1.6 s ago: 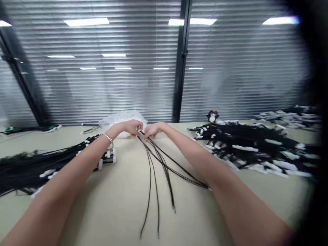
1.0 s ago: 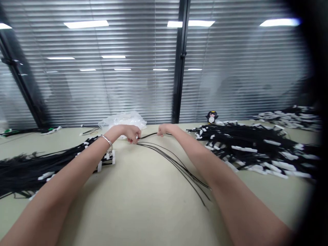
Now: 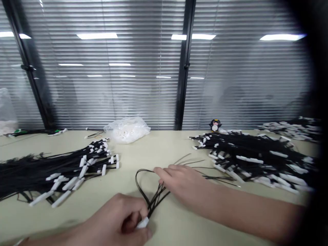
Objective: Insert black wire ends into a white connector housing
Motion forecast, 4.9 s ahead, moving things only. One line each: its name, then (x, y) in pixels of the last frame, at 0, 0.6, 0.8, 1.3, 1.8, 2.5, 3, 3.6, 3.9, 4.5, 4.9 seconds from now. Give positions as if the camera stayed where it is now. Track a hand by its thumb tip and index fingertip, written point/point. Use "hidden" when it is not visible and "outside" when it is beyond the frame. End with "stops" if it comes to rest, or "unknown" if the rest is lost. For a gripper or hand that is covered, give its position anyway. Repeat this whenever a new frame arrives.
black wire bundle with white connector: (158, 194) (157, 177) (156, 178) (155, 177) (157, 181) (156, 171) (159, 186) (164, 180) (157, 179) (157, 189) (155, 191)
small white connector housing: (162, 151) (178, 166) (177, 168) hidden hidden hidden hidden hidden (171, 181) (164, 180) (162, 183)
left hand: (151, 227)/(133, 229) (137, 177)/(133, 196) (139, 180)/(140, 191) (137, 177)/(134, 188) (140, 180)/(141, 190) (127, 163)/(128, 176) (144, 189)/(149, 189) (147, 193)/(152, 187) (140, 181)/(142, 173) (146, 190)/(145, 184) (146, 196)/(146, 188)
right hand: (166, 184)/(158, 178) (169, 163)/(167, 161) (168, 166)/(163, 157) (166, 184)/(162, 178) (166, 191)/(166, 191) (197, 175)/(194, 178) (160, 178)/(157, 190) (169, 157)/(167, 165) (172, 185)/(165, 186) (162, 186)/(162, 175) (158, 193)/(156, 181)

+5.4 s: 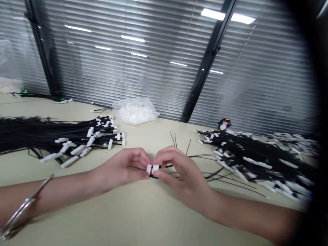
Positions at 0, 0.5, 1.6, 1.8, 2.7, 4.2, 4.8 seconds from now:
black wire bundle with white connector: (168, 171) (166, 180) (166, 180) (169, 183) (178, 190) (184, 186) (184, 186)
small white connector housing: (156, 168) (153, 163) (150, 161) (151, 162) (150, 170) (147, 166) (148, 167)
left hand: (152, 175)/(152, 169) (153, 180)/(153, 164) (154, 171)/(155, 154) (154, 171)/(154, 160) (153, 175)/(152, 172) (152, 173)/(147, 168) (152, 173)/(148, 171)
right hand: (157, 175)/(153, 167) (153, 170)/(149, 158) (160, 164)/(156, 157) (161, 171)/(163, 179) (159, 177)/(162, 181) (185, 162)/(178, 162) (179, 153)/(174, 154)

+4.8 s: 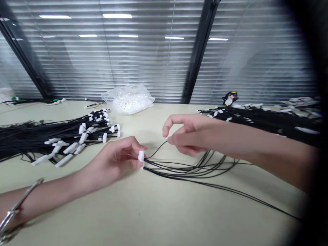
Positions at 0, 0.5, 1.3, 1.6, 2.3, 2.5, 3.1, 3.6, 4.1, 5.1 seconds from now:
black wire bundle with white connector: (179, 171) (177, 170) (165, 172) (166, 173) (167, 178) (168, 178) (166, 179) (177, 179) (176, 178) (175, 172)
small white connector housing: (141, 156) (141, 153) (139, 155) (141, 155) (143, 160) (143, 161) (145, 162) (143, 163) (142, 161) (141, 157)
left hand: (146, 162)/(141, 160) (145, 160)/(142, 155) (146, 161)/(138, 156) (145, 164)/(143, 150) (145, 170)/(134, 159) (146, 171)/(135, 160) (147, 170)/(143, 162) (145, 171)/(137, 161) (144, 169)/(136, 159) (145, 167)/(134, 155)

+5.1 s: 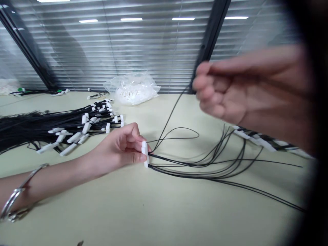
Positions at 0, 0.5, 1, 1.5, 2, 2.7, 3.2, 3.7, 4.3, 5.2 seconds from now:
black wire bundle with white connector: (182, 165) (182, 164) (183, 166) (175, 168) (175, 168) (173, 168) (173, 168) (183, 170) (182, 173) (183, 173)
small white connector housing: (144, 148) (144, 147) (144, 148) (145, 149) (145, 149) (147, 149) (147, 149) (145, 153) (145, 156) (146, 158)
left hand: (148, 158)/(137, 145) (148, 157)/(137, 145) (149, 158)/(137, 143) (150, 159)/(138, 146) (150, 159)/(138, 146) (150, 159)/(140, 148) (150, 160)/(140, 149) (149, 162)/(137, 150) (148, 165)/(135, 153) (148, 166)/(134, 157)

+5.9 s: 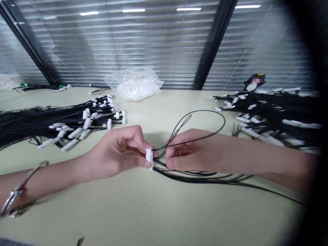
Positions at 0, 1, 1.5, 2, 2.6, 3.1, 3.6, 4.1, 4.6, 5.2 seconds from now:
black wire bundle with white connector: (187, 174) (186, 148) (189, 153) (185, 163) (175, 170) (173, 170) (181, 163) (186, 165) (187, 162) (186, 165)
small white connector housing: (149, 154) (141, 137) (145, 139) (149, 149) (149, 151) (151, 151) (148, 147) (148, 149) (146, 146) (148, 150)
left hand: (152, 163)/(142, 154) (148, 146)/(136, 134) (150, 149)/(139, 137) (152, 158)/(141, 150) (154, 163)/(143, 149) (154, 162)/(147, 151) (153, 155)/(141, 147) (152, 159)/(138, 147) (151, 155)/(138, 143) (152, 158)/(138, 148)

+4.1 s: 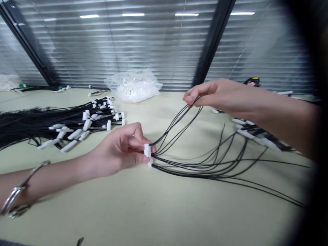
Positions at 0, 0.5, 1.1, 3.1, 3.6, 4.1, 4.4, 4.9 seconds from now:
black wire bundle with white connector: (184, 165) (185, 163) (184, 166) (182, 164) (182, 160) (180, 161) (168, 162) (168, 164)
left hand: (151, 159)/(138, 148) (150, 155)/(138, 144) (151, 159)/(138, 149) (151, 159)/(143, 153) (151, 158)/(143, 148) (151, 158)/(141, 147) (152, 157)/(142, 146) (151, 158)/(143, 149)
right hand: (188, 102)/(184, 106) (202, 104)/(182, 100) (180, 111)/(178, 104) unknown

